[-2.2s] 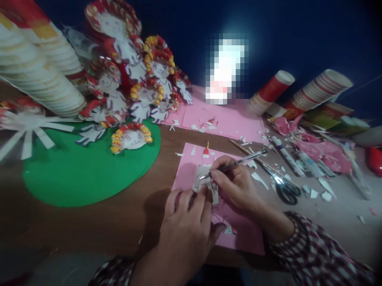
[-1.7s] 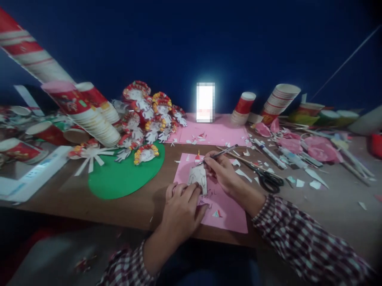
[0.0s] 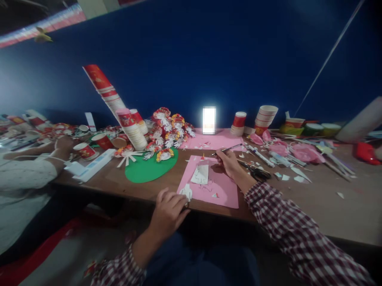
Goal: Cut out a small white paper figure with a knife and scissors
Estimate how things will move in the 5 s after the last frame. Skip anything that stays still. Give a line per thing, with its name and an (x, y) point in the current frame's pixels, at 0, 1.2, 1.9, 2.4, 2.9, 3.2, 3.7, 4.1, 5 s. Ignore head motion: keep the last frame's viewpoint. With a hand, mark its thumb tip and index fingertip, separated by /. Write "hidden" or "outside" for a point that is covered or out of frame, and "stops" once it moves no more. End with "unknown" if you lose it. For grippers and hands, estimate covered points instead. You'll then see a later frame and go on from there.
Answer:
black pen: (227, 149) (227, 149) (227, 150) (223, 152) (221, 155) (221, 154) (220, 156) (221, 157) (217, 170)
small white paper figure with red back: (186, 192) (193, 183) (194, 172) (200, 164) (204, 163) (204, 161) (202, 165) (202, 169) (203, 170)
left hand: (187, 207)/(189, 201) (190, 177)/(189, 178) (188, 168)/(188, 167) (193, 168)/(195, 166) (200, 170)/(205, 168) (198, 169)/(204, 167) (199, 164)/(198, 162) (199, 168)/(199, 167) (201, 179)/(204, 174)
right hand: (215, 151)/(219, 157) (214, 151)/(219, 157) (214, 150)/(215, 155) (209, 153)/(211, 157) (207, 159)/(210, 155) (208, 158)/(210, 154) (205, 161)/(207, 157) (207, 158)/(208, 156) (208, 167)/(206, 163)

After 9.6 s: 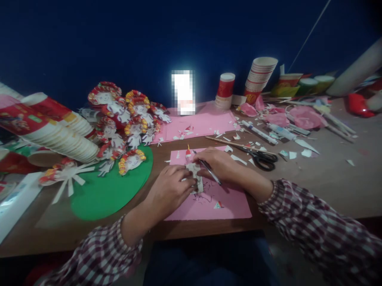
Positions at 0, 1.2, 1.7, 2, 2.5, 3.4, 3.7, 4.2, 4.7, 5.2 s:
black pen: (209, 171) (212, 166) (208, 153) (208, 154) (209, 154) (207, 153) (207, 153) (208, 152) (209, 148) (209, 147)
small white paper figure with red back: (194, 172) (193, 173) (193, 174) (193, 174) (193, 174) (192, 175) (193, 175) (192, 175) (193, 176) (179, 167)
white rectangular paper card: (198, 184) (196, 178) (195, 178) (195, 178) (195, 178) (195, 178) (195, 178) (195, 178) (194, 179) (184, 172)
left hand: (195, 187)/(196, 183) (191, 188)/(198, 183) (191, 187)/(198, 183) (191, 187)/(198, 183) (191, 187)/(198, 183) (191, 186)/(198, 183) (191, 186)/(198, 182) (191, 187)/(198, 183) (190, 186)/(198, 182) (176, 171)/(179, 164)
right hand: (198, 172)/(191, 163) (198, 161)/(193, 157) (195, 165)/(199, 166) (195, 165)/(199, 167) (194, 166)/(198, 168) (194, 168)/(198, 170) (194, 169)/(197, 170) (193, 167)/(198, 168) (197, 156)/(201, 159) (200, 148)/(205, 153)

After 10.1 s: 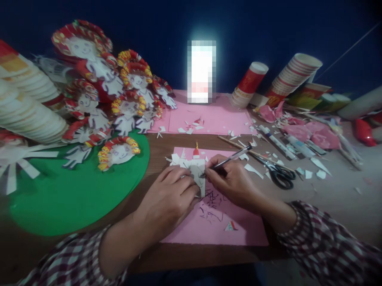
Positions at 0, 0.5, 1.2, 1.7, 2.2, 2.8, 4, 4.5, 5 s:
black pen: (228, 160) (228, 160) (227, 160) (229, 156) (230, 152) (235, 150) (236, 151) (232, 153) (237, 155)
left hand: (199, 196)/(200, 191) (199, 197)/(199, 192) (198, 197)/(199, 193) (200, 197)/(199, 193) (176, 169)/(176, 168) (175, 166)/(181, 161) unknown
right hand: (207, 170)/(208, 174) (207, 171)/(208, 175) (207, 172)/(207, 176) (209, 167)/(211, 169) (212, 160)/(214, 164) (217, 157)/(219, 160) (218, 158)/(220, 160) (216, 159)/(216, 162) (216, 163)/(214, 164)

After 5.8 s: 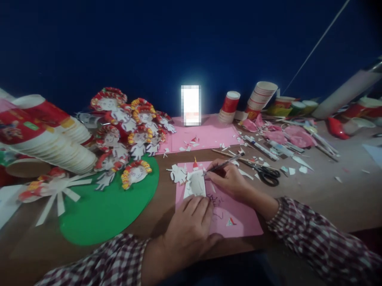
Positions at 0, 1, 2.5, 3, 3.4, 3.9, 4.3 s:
black pen: (221, 164) (221, 170) stops
left hand: (225, 238)/(214, 206) (222, 235)/(211, 207) stops
right hand: (206, 174)/(207, 174) (205, 180)/(205, 180) stops

